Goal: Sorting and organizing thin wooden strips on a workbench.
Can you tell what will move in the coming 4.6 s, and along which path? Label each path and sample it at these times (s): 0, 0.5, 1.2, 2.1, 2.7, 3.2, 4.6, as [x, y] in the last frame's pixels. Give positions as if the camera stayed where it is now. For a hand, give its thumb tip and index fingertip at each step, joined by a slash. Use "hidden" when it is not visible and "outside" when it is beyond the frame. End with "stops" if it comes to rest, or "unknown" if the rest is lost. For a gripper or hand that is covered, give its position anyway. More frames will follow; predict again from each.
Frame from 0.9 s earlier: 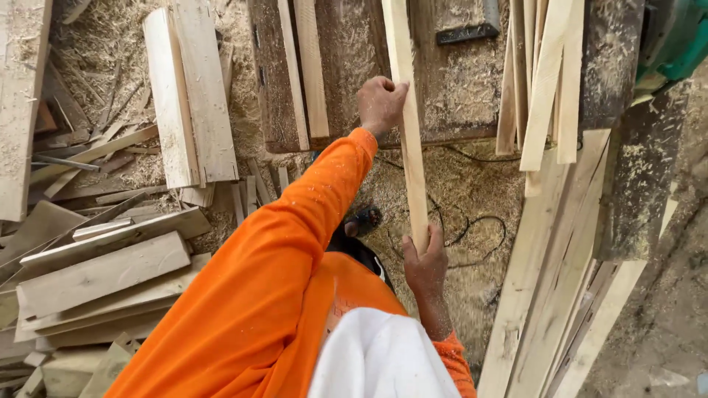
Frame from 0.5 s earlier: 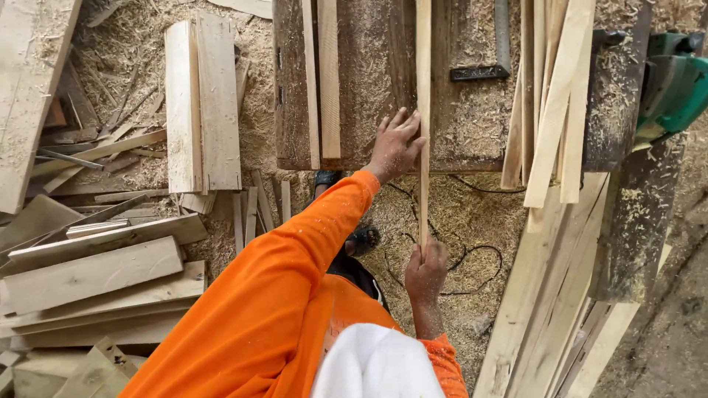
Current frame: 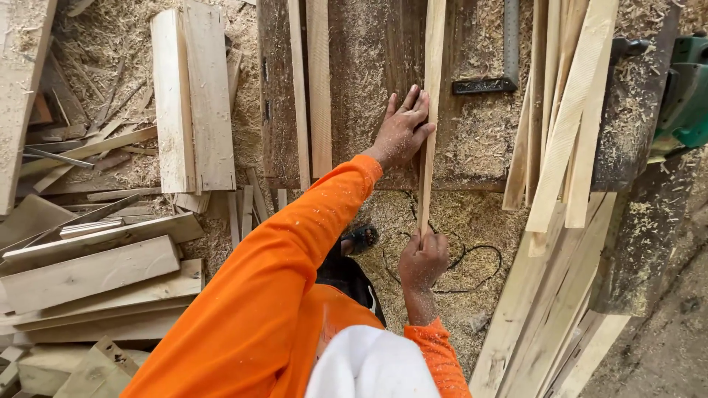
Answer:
long thin pale wooden strip: [431, 102] [435, 70] outside outside outside [438, 46] [436, 100]
left hand: [431, 125]/[426, 95] [435, 88]/[430, 59] [441, 15]/outside [443, 38]/[435, 4] outside [424, 169]/[436, 152] [438, 138]/[434, 102]
right hand: [418, 230]/[426, 223] [422, 199]/[428, 199] [426, 122]/[436, 122] [428, 76]/[445, 78] [431, 29]/[448, 27] [431, 217]/[436, 220] [415, 249]/[430, 241]

